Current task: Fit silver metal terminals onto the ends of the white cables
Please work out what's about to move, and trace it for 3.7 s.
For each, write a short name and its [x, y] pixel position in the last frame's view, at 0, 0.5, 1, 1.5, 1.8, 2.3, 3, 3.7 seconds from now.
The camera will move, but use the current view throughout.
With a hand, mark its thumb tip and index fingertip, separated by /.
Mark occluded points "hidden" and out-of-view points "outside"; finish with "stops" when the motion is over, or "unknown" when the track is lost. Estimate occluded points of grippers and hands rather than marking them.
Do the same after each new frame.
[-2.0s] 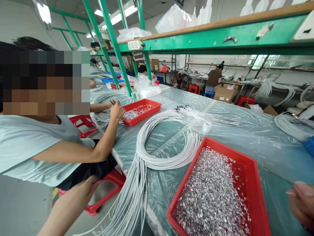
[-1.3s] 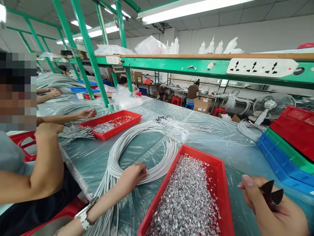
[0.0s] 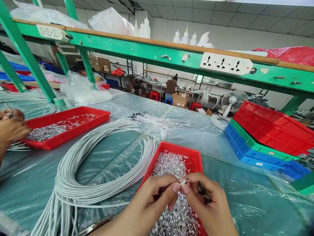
dark metal snips: [203, 191] [186, 186] [183, 185] [183, 184] [184, 184] [182, 189] [209, 200] [205, 204]
white cable: [182, 184] [178, 186] [177, 184] [176, 182] [176, 183] [175, 188] [178, 189] [184, 201]
left hand: [181, 182]/[175, 209] [178, 185]/[180, 201] [173, 187]/[183, 190] [171, 185]/[182, 185] [168, 189]/[177, 182] [167, 193]/[174, 191] [169, 190]/[179, 189] [175, 199]/[182, 197]
right hand: [181, 185]/[180, 189] [181, 187]/[174, 190] [185, 184]/[176, 179] [185, 183]/[176, 177] [183, 182]/[173, 179] [180, 187]/[168, 184] [186, 195]/[182, 189] [195, 206]/[192, 209]

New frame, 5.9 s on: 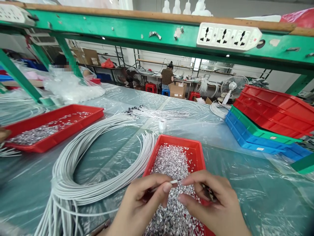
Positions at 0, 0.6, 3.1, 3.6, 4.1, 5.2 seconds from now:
dark metal snips: [208, 192] [206, 195] hidden [262, 178] [228, 183] [199, 187]
white cable: hidden hidden hidden [134, 166] [171, 149] [184, 185]
left hand: [168, 184]/[174, 196] [170, 181]/[174, 193] [141, 170]/[139, 168] [141, 170]/[137, 169] [167, 157]/[172, 169] [181, 186]/[184, 209]
right hand: [179, 193]/[181, 190] [184, 183]/[181, 186] unknown

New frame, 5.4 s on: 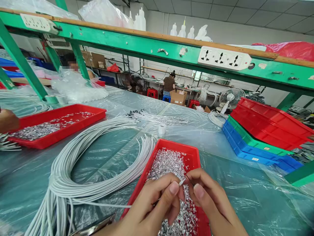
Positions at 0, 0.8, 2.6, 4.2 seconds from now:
dark metal snips: [191, 183] [191, 180] [197, 196] [206, 196]
white cable: [181, 182] [176, 181] [180, 192] [181, 194]
left hand: [179, 182]/[181, 207] [175, 174]/[182, 199] [180, 195]/[184, 207] [175, 194]/[179, 196]
right hand: [191, 185]/[183, 183] [190, 180]/[181, 184] [183, 197]/[173, 190] [183, 195]/[184, 197]

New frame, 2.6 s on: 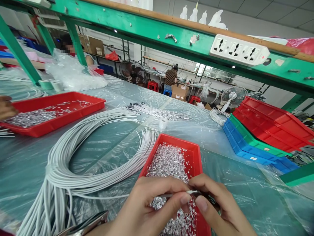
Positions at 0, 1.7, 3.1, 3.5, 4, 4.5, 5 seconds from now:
dark metal snips: [208, 198] [218, 199] [221, 195] [218, 190] [220, 191] [216, 186] [217, 188]
white cable: [190, 192] [191, 195] [196, 201] [196, 199] [195, 197] [194, 195] [192, 191]
left hand: [190, 196]/[194, 209] [185, 195]/[188, 196] [185, 213]/[193, 200] [184, 209]/[193, 194] [179, 209]/[192, 195] [182, 213]/[193, 193] [187, 194]/[193, 192]
right hand: [194, 199]/[180, 190] [193, 196]/[194, 198] [190, 209]/[197, 207] [190, 212]/[200, 203] [188, 207]/[197, 203] [191, 200]/[199, 199] [192, 194]/[194, 195]

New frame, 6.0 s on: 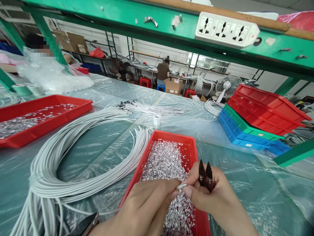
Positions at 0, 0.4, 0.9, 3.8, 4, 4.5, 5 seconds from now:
dark metal snips: [206, 177] [205, 174] [204, 176] [217, 158] [226, 163] [212, 164] [209, 167]
white cable: hidden hidden hidden hidden hidden [128, 164] [145, 151]
left hand: [162, 196]/[178, 185] [174, 186]/[179, 207] [176, 184]/[173, 200] [123, 173]/[120, 171] [134, 161]/[131, 159] [130, 167]/[128, 165] [136, 162]/[134, 166]
right hand: [175, 194]/[188, 190] [181, 187]/[190, 190] [176, 191]/[189, 187] [200, 158]/[201, 158] [208, 157]/[206, 161] [195, 162]/[199, 172] [193, 160]/[197, 175]

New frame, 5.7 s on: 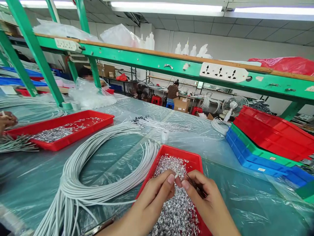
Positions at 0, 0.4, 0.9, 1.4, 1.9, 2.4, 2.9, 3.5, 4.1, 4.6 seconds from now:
dark metal snips: [197, 187] [194, 193] [189, 192] [190, 194] [190, 198] [190, 200] [195, 193] [196, 188] stops
white cable: [176, 177] [175, 181] [178, 185] [176, 189] [177, 190] [173, 193] [176, 191] [178, 196] [178, 192] [176, 190]
left hand: [175, 177]/[171, 196] [174, 181]/[178, 194] [174, 185]/[177, 198] [173, 190]/[181, 196] [171, 193]/[179, 194] [168, 194]/[173, 201] [172, 189]/[170, 212] [175, 194]/[176, 214] [172, 192]/[174, 210] [171, 192]/[178, 195]
right hand: [181, 180]/[184, 191] [176, 192]/[177, 199] [182, 194]/[175, 192] [180, 201]/[175, 179] [178, 204]/[175, 180] [176, 205]/[171, 187] [175, 198]/[174, 191] [174, 204]/[179, 198] [176, 196]/[176, 194] [179, 190]/[180, 192]

